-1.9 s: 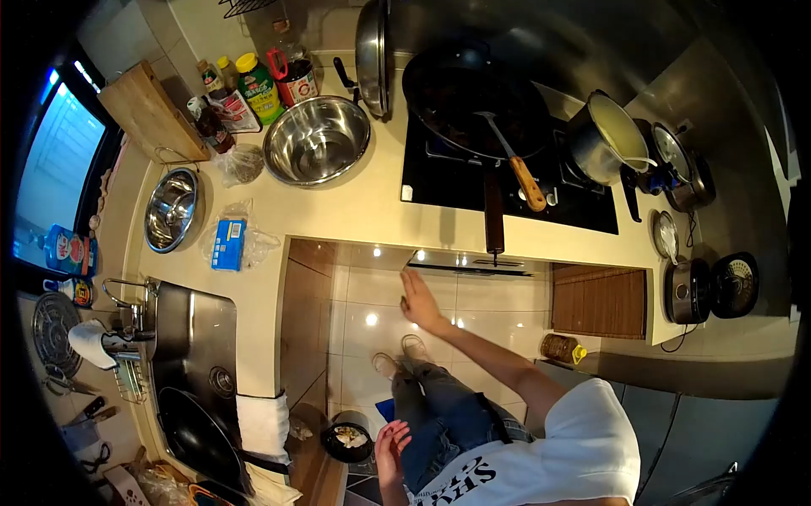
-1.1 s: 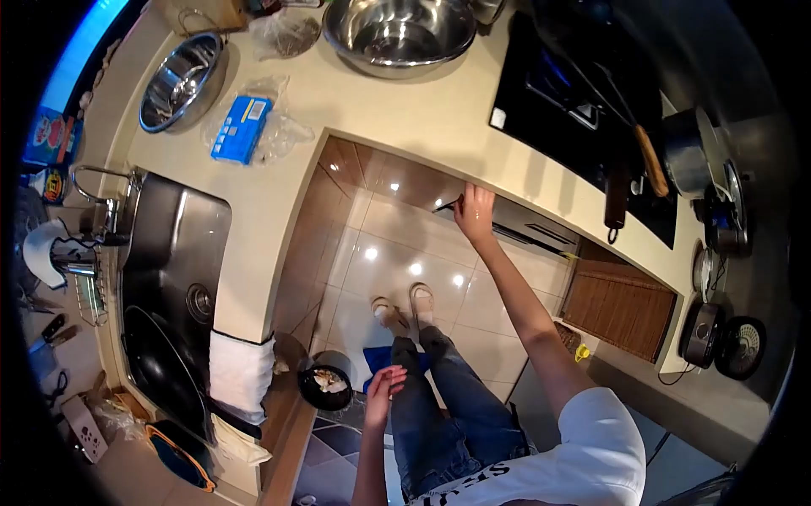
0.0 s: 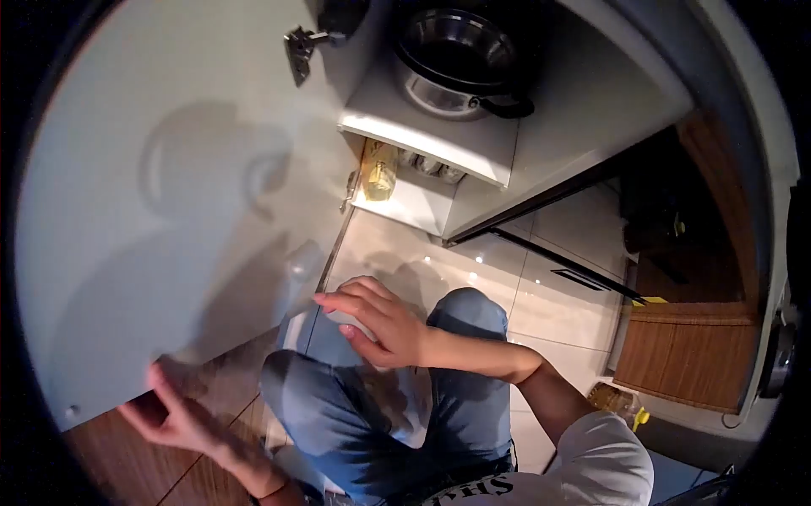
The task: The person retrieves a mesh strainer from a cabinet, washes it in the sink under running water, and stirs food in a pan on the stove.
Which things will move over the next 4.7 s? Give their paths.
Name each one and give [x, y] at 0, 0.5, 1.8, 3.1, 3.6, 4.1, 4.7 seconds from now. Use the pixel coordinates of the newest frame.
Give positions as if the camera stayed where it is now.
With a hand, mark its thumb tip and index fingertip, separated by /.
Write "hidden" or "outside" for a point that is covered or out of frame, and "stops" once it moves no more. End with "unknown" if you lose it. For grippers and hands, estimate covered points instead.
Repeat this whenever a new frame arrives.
wood-grain cabinet door: [190, 215] [199, 197] [196, 183] [201, 203] [205, 198] [226, 210] [310, 258]
mesh strainer: hidden hidden hidden hidden [467, 207] [490, 251] [565, 285]
steel pot with black handles and nested bowl: [456, 66] [461, 69] [437, 56] stops
left hand: [143, 369]/[114, 363] [166, 381]/[145, 376] [158, 373]/[126, 359] [171, 376]/[155, 385] [185, 383]/[167, 386] [215, 394]/[196, 404] [420, 396]/[396, 431]
right hand: [343, 328]/[322, 295] [498, 110]/[526, 89] [517, 30]/[521, 25] [516, 91]/[525, 49] [522, 349]/[512, 316] [537, 377]/[521, 348] [539, 379]/[535, 358]

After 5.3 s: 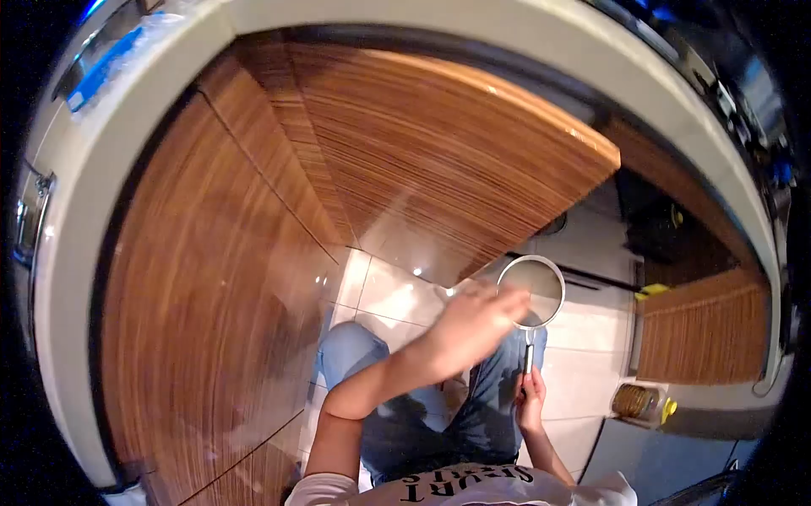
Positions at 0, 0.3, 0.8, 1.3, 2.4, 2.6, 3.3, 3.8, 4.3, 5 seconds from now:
wood-grain cabinet door: [437, 164] [430, 187] stops
mesh strainer: [532, 291] [513, 311] outside hidden hidden hidden hidden hidden hidden hidden
right hand: [527, 374]/[523, 363] [541, 407]/[534, 405] unknown

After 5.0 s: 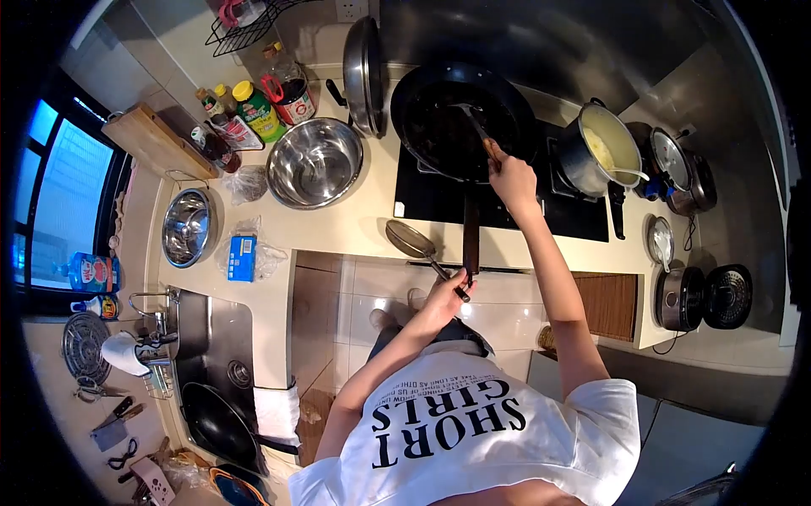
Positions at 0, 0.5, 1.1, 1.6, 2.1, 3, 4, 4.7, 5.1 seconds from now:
metal spatula with wooden handle: [485, 138] [494, 120] [486, 147] [491, 173] [510, 177] [550, 169] [493, 164] [507, 163] [519, 167]
left hand: [463, 271]/[461, 275] [461, 271]/[466, 272] [462, 274]/[465, 274] [463, 281]/[467, 281] [463, 281]/[471, 277] [462, 286]/[465, 281] [450, 285]/[446, 289] stops
right hand: [494, 162]/[494, 144] [510, 147]/[510, 130] [500, 174]/[500, 158] [508, 205]/[509, 194] [542, 198]/[539, 185] [579, 194]/[567, 184] [531, 187]/[513, 180] [546, 193]/[529, 184] [554, 197]/[550, 186]

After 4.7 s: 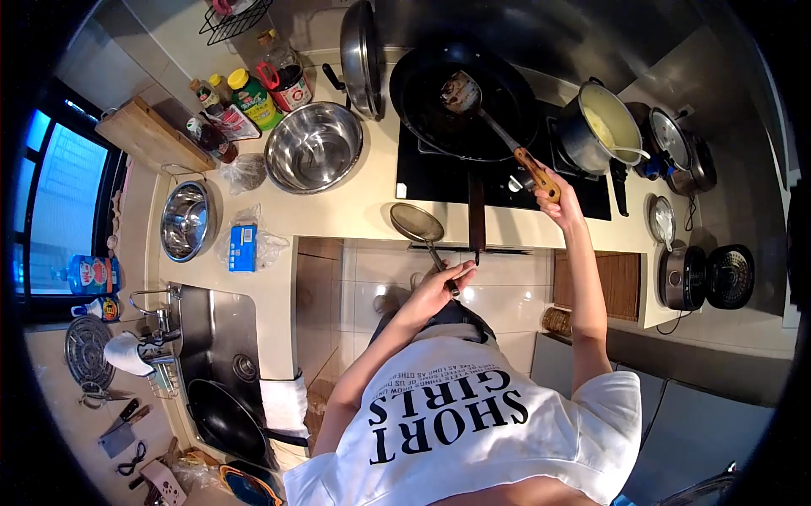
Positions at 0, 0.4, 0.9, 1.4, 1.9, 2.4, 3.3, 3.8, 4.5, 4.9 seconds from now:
mesh strainer: [416, 223] [411, 221] [418, 215] [425, 210] [425, 210] [426, 213] [431, 213] [437, 216] [435, 211] [434, 207]
metal spatula with wooden handle: [509, 140] [523, 143] [518, 166] [502, 141] [490, 117] [499, 90] [493, 148] [527, 140] [521, 160] [499, 137]
right hand: [551, 169]/[533, 161] [560, 172]/[555, 161] [557, 184]/[555, 175] [514, 157]/[512, 149] [500, 134]/[498, 121] [520, 112]/[517, 100] [511, 174]/[510, 165] [566, 155]/[562, 149] [551, 174]/[546, 168] [510, 151]/[511, 152]

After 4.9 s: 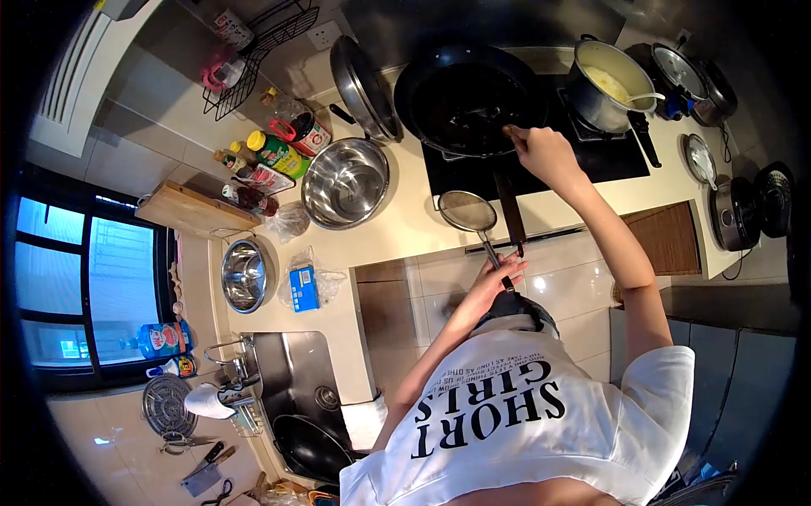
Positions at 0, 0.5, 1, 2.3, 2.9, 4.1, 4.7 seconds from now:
metal spatula with wooden handle: [504, 128] [491, 112] [497, 92] [517, 151] [542, 127] [497, 119] [482, 115]
right hand: [519, 138]/[521, 139] [502, 129]/[505, 126] [520, 110]/[511, 95] [542, 178]/[532, 162] [583, 141]/[575, 127] [513, 136]/[506, 121] [503, 133]/[496, 118]

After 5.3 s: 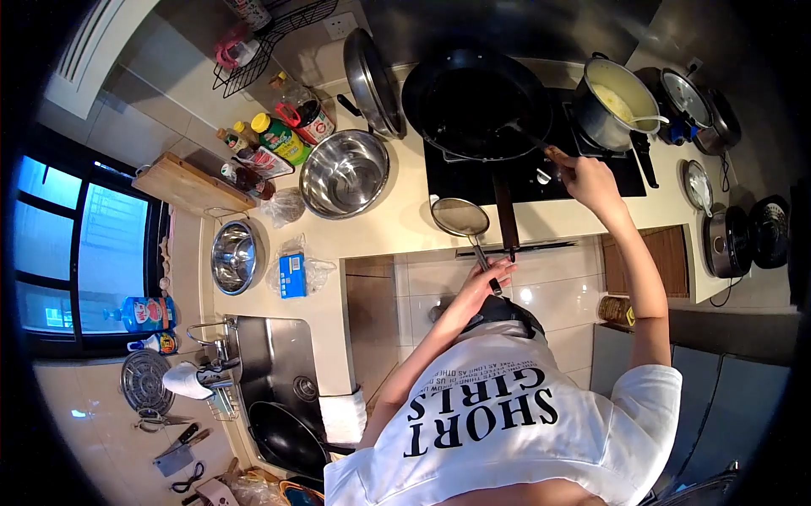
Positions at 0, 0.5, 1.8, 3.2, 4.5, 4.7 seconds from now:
mesh strainer: [460, 216] [465, 213] [422, 205] [286, 332] [305, 432] [307, 440]
metal spatula with wooden handle: [542, 147] [507, 115] [520, 153] [505, 158] hidden hidden
large stainless steel bowl: [345, 173] [345, 173] [345, 173] [339, 193] [208, 347] [238, 371]
left hand: [500, 266]/[498, 265] [499, 269]/[496, 265] [457, 292]/[453, 278] [347, 369]/[338, 365] [351, 422]/[345, 425] [351, 427]/[346, 430]
right hand: [567, 171]/[562, 162] [523, 139]/[523, 131] [543, 182]/[540, 165] [370, 216]/[368, 214] [220, 322]/[214, 316] [244, 333]/[235, 326]

